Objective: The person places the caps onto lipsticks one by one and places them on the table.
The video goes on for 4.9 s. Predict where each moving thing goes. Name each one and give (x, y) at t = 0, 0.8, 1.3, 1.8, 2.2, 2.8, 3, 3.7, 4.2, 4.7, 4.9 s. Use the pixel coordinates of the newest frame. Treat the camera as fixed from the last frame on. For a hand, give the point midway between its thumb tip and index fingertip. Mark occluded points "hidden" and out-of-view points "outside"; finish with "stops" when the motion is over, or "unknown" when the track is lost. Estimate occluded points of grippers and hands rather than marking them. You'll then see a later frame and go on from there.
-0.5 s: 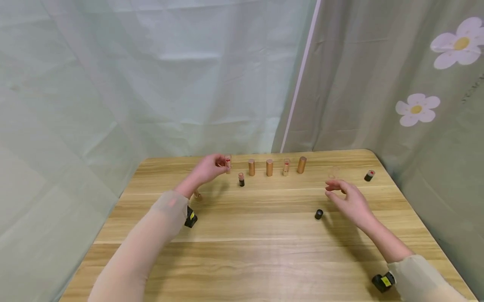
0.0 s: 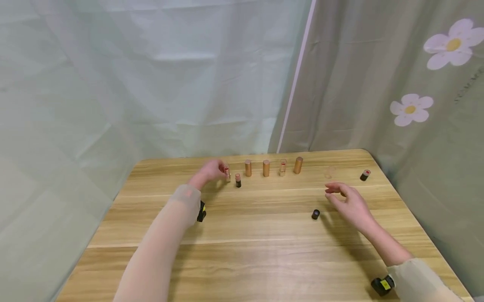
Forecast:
clear lipstick cap: (329, 172) (329, 172) (329, 172) (329, 172) (329, 172) (329, 172) (329, 172) (328, 172) (321, 173) (311, 179) (307, 184)
left hand: (216, 175) (223, 172) (213, 156) (218, 146) (233, 161) (245, 220) (248, 235) (250, 244) (244, 238) (230, 221) (217, 207)
right hand: (319, 190) (320, 192) (328, 185) (332, 174) (331, 170) (327, 168) (325, 169) (321, 169) (313, 170) (305, 176) (301, 181)

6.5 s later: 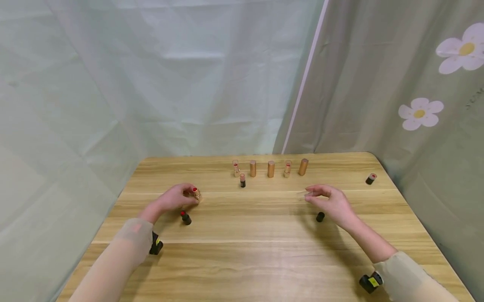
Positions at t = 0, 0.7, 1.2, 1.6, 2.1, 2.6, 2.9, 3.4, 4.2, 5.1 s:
clear lipstick cap: (302, 195) (302, 194) (303, 193) (301, 194) (287, 198) (282, 201) (276, 204) (274, 206) (259, 197) (214, 167)
gold lipstick with red tip: (197, 195) (192, 179) (217, 179) (241, 191) (261, 202) (265, 204) (269, 205) (269, 208) (256, 203) (216, 172)
left hand: (189, 198) (184, 184) (205, 185) (227, 193) (246, 204) (251, 206) (254, 208) (256, 209) (246, 206) (209, 175)
right hand: (299, 194) (299, 193) (299, 191) (296, 193) (282, 198) (276, 202) (272, 204) (267, 207) (274, 195) (316, 189)

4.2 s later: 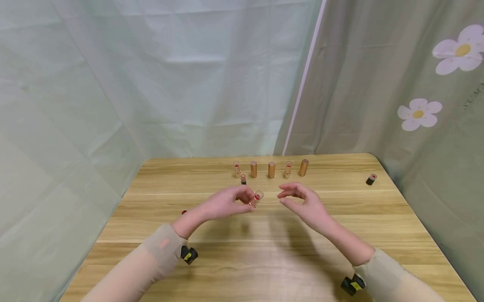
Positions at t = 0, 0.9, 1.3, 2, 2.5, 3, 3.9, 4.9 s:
clear lipstick cap: (259, 196) (215, 168) (221, 168) stops
gold lipstick with red tip: (255, 201) (217, 172) (222, 171) stops
left hand: (246, 205) (210, 175) (214, 174) (216, 174) (201, 159) (198, 148) (234, 182) (263, 232)
right hand: (273, 194) (315, 189) (321, 191) (323, 194) (339, 186) (353, 174) (369, 164) (365, 178)

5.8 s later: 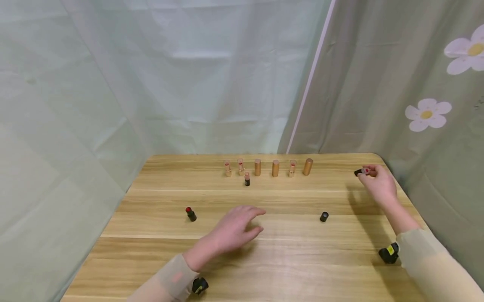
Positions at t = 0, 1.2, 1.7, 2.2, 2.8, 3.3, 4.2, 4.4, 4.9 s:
black and clear lipstick cap: (361, 172) (319, 187) (315, 191) (314, 192) (312, 193) (308, 193) (296, 198) (289, 201) (281, 202)
black lipstick with red tip: (191, 214) (191, 214) (191, 213) (191, 214) (199, 209) (221, 203) (246, 202) (253, 202) (261, 204)
left hand: (256, 221) (176, 192) (181, 215) (183, 218) (191, 214) (213, 209) (236, 206) (243, 206) (251, 208)
right hand: (355, 169) (312, 186) (309, 190) (308, 192) (306, 192) (302, 192) (289, 199) (282, 201) (274, 203)

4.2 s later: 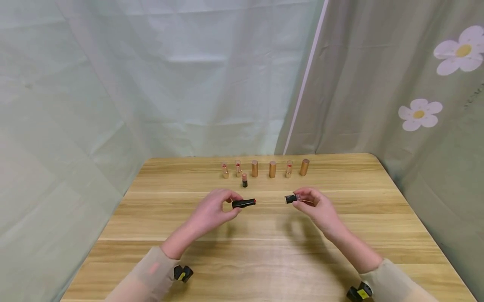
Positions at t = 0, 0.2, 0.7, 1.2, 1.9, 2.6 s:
black and clear lipstick cap: (293, 198) (286, 200) (278, 202) (273, 205) (271, 207) hidden
black lipstick with red tip: (244, 203) (251, 203) (259, 205) (261, 206) (261, 207) hidden
left hand: (233, 207) (241, 207) (248, 209) (252, 209) (255, 211) unknown
right hand: (286, 199) (280, 201) (271, 203) (268, 205) (268, 208) unknown

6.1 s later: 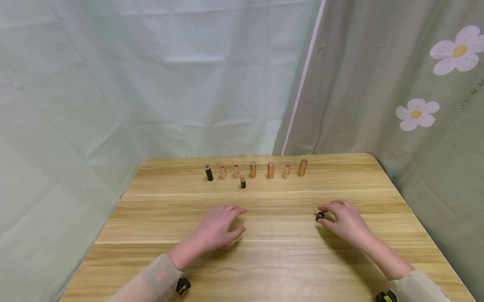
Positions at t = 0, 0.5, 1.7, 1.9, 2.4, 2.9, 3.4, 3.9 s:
black lipstick cap: (320, 216) (320, 216) (321, 199) stops
pink lipstick with black base: (243, 182) (243, 182) (243, 182) (243, 182) (243, 182) (243, 181) (241, 180) (232, 183)
left hand: (237, 220) (248, 233) (231, 200) (229, 190) (234, 182) (234, 183) (233, 184) (225, 187)
right hand: (311, 215) (310, 216) (314, 197) stops

